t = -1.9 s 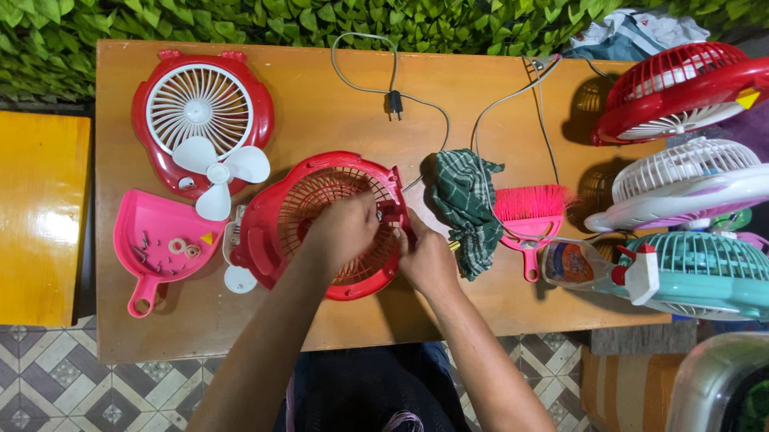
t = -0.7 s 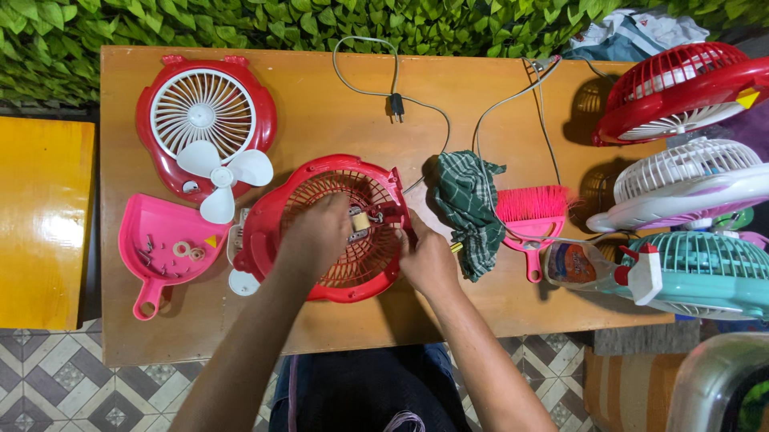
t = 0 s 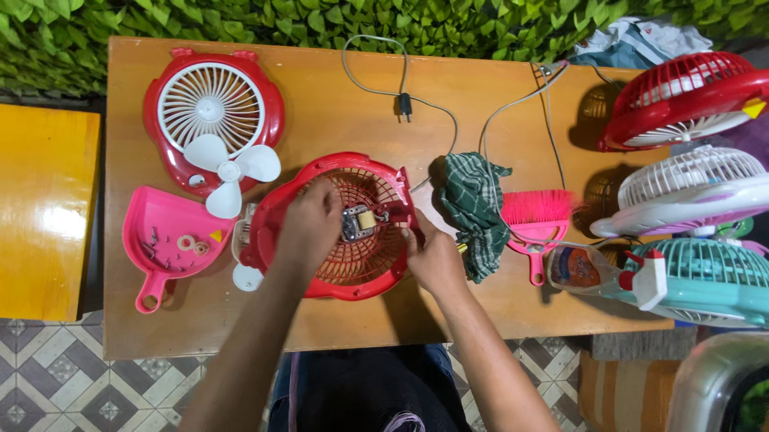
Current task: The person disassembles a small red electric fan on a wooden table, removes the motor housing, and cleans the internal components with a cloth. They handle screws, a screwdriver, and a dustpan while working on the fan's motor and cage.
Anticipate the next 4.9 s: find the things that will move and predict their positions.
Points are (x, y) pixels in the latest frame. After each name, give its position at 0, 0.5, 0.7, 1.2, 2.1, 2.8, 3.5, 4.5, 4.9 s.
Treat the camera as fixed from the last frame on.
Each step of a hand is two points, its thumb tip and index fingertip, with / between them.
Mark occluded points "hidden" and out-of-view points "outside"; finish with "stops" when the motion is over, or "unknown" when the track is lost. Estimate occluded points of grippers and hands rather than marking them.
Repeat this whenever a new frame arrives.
left hand: (335, 197)/(332, 194) (324, 255)/(318, 254) (337, 206)/(334, 201) (333, 264)/(332, 255) (368, 224)/(370, 216) (288, 261)/(269, 261) (289, 269)/(270, 261) (293, 269)/(275, 268) (290, 270)/(272, 268)
right hand: (405, 230)/(407, 205) (406, 229)/(409, 206) (405, 229)/(409, 205) (406, 230)/(409, 207) (364, 249)/(359, 244) (366, 254)/(369, 252) (349, 237)/(349, 236) (330, 241)/(338, 241) (374, 241)/(372, 239)

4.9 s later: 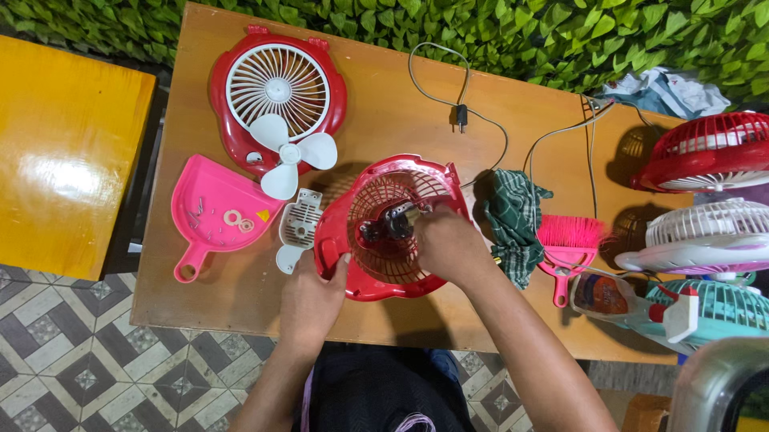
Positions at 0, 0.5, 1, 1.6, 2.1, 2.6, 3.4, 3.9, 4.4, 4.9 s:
left hand: (345, 256)/(324, 252) (345, 257)/(323, 255) (347, 259)/(324, 258) (353, 261)/(326, 258) (348, 259)/(327, 254) (346, 260)/(327, 259) (344, 258)/(324, 258) (370, 275)/(347, 254) (388, 265)/(392, 258) (415, 189)/(412, 192)
right hand: (425, 240)/(422, 238) (431, 242)/(428, 228) (435, 248)/(435, 244) (416, 245)/(414, 246) (448, 254)/(448, 254) (466, 206)/(464, 199) (444, 174)/(436, 175) (433, 306)/(433, 302) (399, 320)/(395, 310) (444, 273)/(435, 265)

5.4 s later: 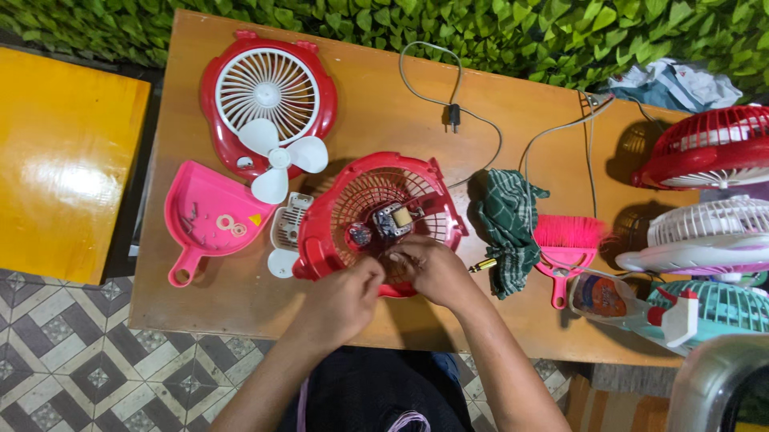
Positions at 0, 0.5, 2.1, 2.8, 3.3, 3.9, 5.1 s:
left hand: (377, 279)/(374, 273) (352, 214)/(348, 211) (301, 316)/(291, 299) (325, 256)/(267, 228) (330, 259)/(279, 233) (329, 261)/(276, 238) (328, 261)/(291, 240)
right hand: (393, 256)/(390, 248) (380, 229)/(378, 223) (286, 330)/(272, 304) (384, 227)/(383, 221) (398, 213)/(398, 211) (387, 237)/(392, 227) (379, 210)/(378, 207)

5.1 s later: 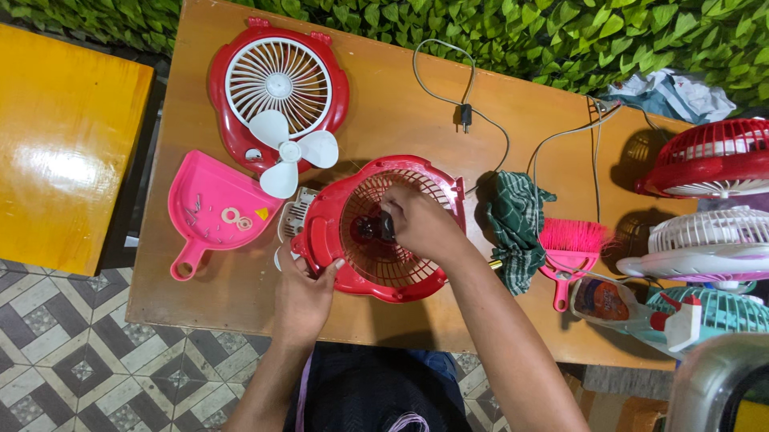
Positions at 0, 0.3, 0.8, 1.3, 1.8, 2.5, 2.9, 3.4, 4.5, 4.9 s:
red fan rear cage with motor: (382, 228) (389, 227) (383, 223) (387, 222) (389, 222) (391, 224) (391, 224) (398, 227) (399, 241) (400, 240)
green checked cloth: (518, 227) (518, 227) (518, 227) (518, 227) (518, 227) (518, 227) (528, 220) (542, 260) (390, 275) (381, 270)
yellow and black screwdriver: (494, 265) (494, 265) (494, 265) (494, 265) (494, 265) (494, 265) (494, 265) (493, 270) (476, 298) (476, 298)
left hand: (340, 257)/(302, 235) (350, 261)/(299, 221) (380, 237)/(386, 215) (399, 238)/(395, 211) (399, 243)/(394, 205) (255, 285)/(250, 261) (306, 297)/(304, 279) (355, 265)/(357, 262) (349, 277)/(352, 274) (351, 274)/(356, 268)
right hand: (391, 208)/(390, 205) (404, 209)/(403, 203) (408, 200)/(400, 195) (510, 167)/(509, 162) (617, 112)/(674, 69) (490, 255)/(521, 231) (516, 245)/(528, 233) (546, 256)/(563, 260) (388, 290)/(392, 270) (376, 281)/(376, 256)

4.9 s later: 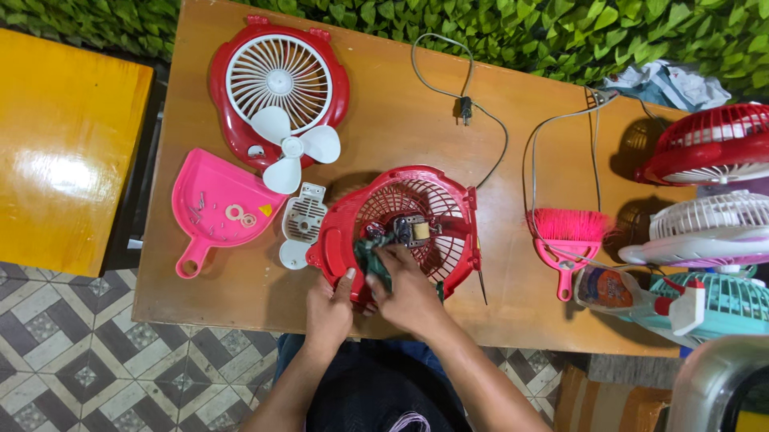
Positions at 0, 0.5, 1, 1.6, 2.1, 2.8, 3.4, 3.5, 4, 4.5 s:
green checked cloth: (380, 262) (384, 193) (444, 209) (473, 239) (333, 253) (341, 256) (312, 260) (312, 251) (367, 212) (384, 197)
left hand: (350, 269)/(355, 264) (347, 271)/(354, 275) (343, 274)/(348, 268) (345, 273)/(354, 272) (332, 285)/(337, 259) (341, 290)/(344, 263) (335, 285)/(343, 270) (334, 286)/(341, 269) (341, 288)/(348, 274) (338, 288)/(346, 274)
right hand: (376, 275)/(375, 250) (388, 232)/(365, 214) (417, 231)/(421, 220) (442, 244)/(446, 231) (335, 277)/(336, 246) (353, 275)/(356, 243) (326, 288)/(320, 257) (330, 264)/(328, 239) (372, 236)/(370, 206) (393, 217)/(386, 188)

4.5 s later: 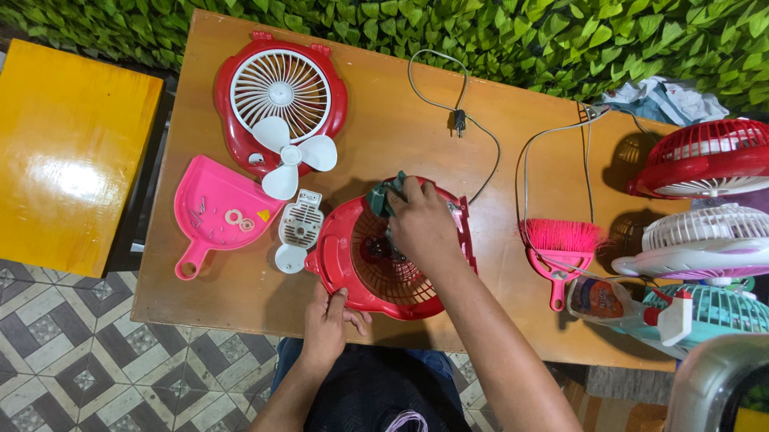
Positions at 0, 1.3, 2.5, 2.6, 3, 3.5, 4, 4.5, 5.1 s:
red fan rear cage with motor: (393, 247) (395, 245) (397, 250) (397, 249) (405, 254) (407, 255) (411, 252) stops
green checked cloth: (389, 197) (459, 234) (451, 269) (460, 239) (479, 244) (427, 287) (402, 306) (389, 250) (359, 272)
left hand: (342, 288)/(349, 275) (357, 273)/(364, 266) (363, 287)/(367, 281) (362, 288)/(366, 281) (366, 289)/(372, 284) (369, 289)/(378, 288) (367, 287)/(375, 285) (355, 290)/(367, 278) (333, 281)/(356, 283)
right hand: (396, 219)/(391, 191) (458, 249)/(468, 235) (452, 290)/(456, 265) (456, 263)/(458, 244) (435, 255)/(441, 249) (436, 305)/(432, 280) (403, 305)/(397, 280) (389, 268)/(395, 238) (358, 317)/(351, 282)

